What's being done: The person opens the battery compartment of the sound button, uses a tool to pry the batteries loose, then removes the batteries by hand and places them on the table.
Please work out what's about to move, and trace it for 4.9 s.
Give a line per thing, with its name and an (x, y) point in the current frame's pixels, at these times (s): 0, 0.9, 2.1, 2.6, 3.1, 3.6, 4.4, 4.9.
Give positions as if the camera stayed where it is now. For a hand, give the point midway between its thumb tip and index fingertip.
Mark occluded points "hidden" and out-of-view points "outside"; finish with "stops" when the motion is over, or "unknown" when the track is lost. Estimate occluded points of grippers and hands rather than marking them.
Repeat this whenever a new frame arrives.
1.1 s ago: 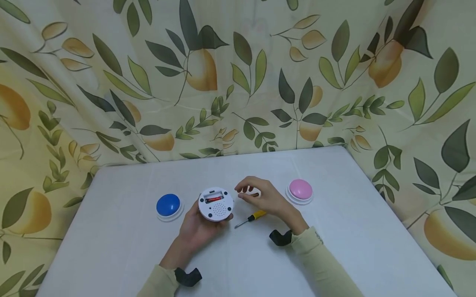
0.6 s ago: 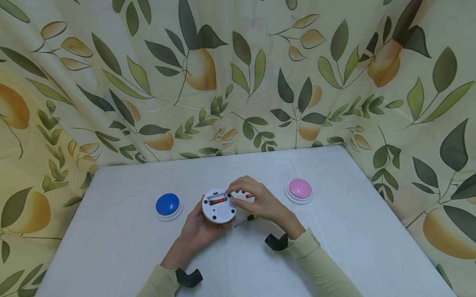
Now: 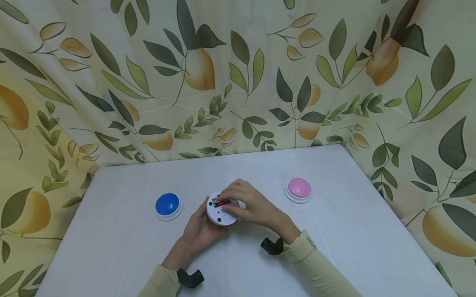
green sound button: (222, 210) (225, 212) (217, 209) (216, 209) (217, 210) (219, 211) (217, 203) (218, 193)
red and black battery: (222, 203) (224, 201) (237, 183) (240, 184) (241, 182) hidden hidden hidden
right hand: (229, 205) (230, 204) (244, 179) (250, 181) (249, 183) (247, 179) (228, 190) (230, 189)

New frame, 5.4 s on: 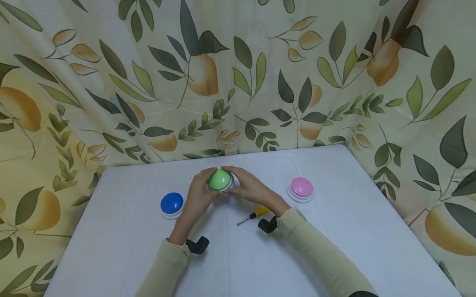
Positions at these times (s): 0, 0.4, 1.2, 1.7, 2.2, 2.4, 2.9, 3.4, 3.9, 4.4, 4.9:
left hand: (229, 181) (228, 179) (230, 184) (230, 183) (230, 182) (231, 181) (249, 182) (274, 186) (293, 185) (301, 187) (304, 188)
right hand: (232, 180) (233, 178) (233, 181) (233, 181) (234, 180) (236, 179) (252, 182) (282, 180) (307, 179) (311, 186) (310, 189)

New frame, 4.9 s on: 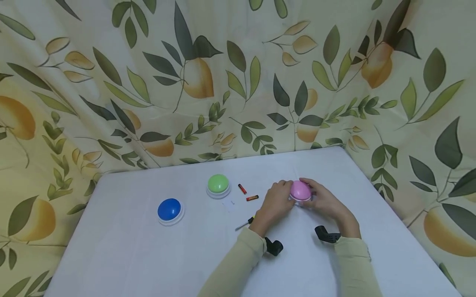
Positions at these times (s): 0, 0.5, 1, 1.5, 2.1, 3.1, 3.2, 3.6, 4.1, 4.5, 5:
pink sound button: (300, 192) (300, 192) (300, 188) (295, 184) (283, 182) (263, 197) (261, 199) (253, 204) (248, 207) (248, 207) (246, 211)
left hand: (302, 191) (302, 190) (303, 185) (302, 181) (287, 175) (270, 198) (267, 200) (258, 206) (252, 210) stops
right hand: (308, 191) (307, 190) (306, 186) (301, 183) (289, 180) (272, 189) (269, 191) (261, 197) (256, 201) stops

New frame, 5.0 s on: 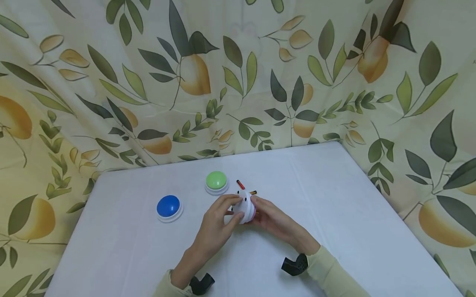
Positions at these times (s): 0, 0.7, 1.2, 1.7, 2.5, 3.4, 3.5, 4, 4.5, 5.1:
left hand: (252, 207) (256, 216) (253, 209) (251, 202) (247, 206) (250, 204) (250, 204) (248, 206) (248, 207) (245, 204)

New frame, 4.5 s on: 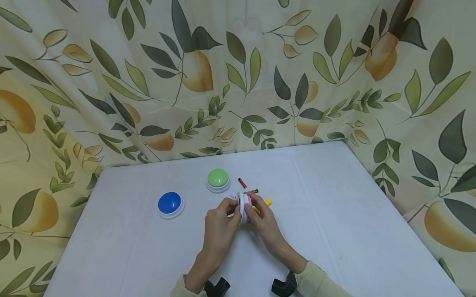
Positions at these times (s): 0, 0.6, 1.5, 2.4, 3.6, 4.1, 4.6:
pink sound button: (244, 207) (244, 206) (242, 209) (246, 210) (264, 210) (275, 213) (283, 217)
white battery cover: (235, 201) (234, 204) (232, 209) (216, 208) (241, 198) (256, 193) (265, 195)
left hand: (250, 206) (246, 202) (240, 204) (223, 202) (249, 195) (265, 191) (274, 191)
right hand: (253, 199) (255, 197) (251, 199) (257, 199) (278, 200) (289, 203) (298, 205)

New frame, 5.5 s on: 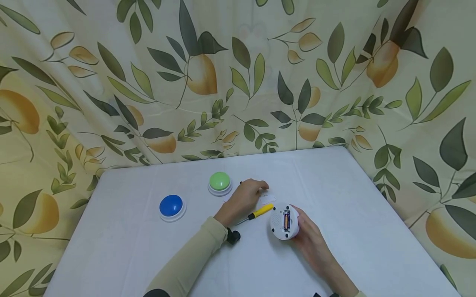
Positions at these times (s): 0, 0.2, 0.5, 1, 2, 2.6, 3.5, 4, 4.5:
pink sound button: (284, 222) (283, 221) (283, 222) (282, 221) (283, 219) (284, 217) (263, 210) (251, 213) (243, 217)
yellow-handled screwdriver: (256, 214) (256, 214) (256, 214) (256, 214) (259, 211) (258, 208) (229, 193) stops
left hand: (274, 189) (270, 189) (268, 189) (267, 195) (272, 210) (267, 206) (240, 190) (234, 185) (237, 185)
right hand: (300, 209) (299, 210) (299, 209) (297, 209) (300, 207) (301, 205) (281, 198) (267, 200) (259, 203)

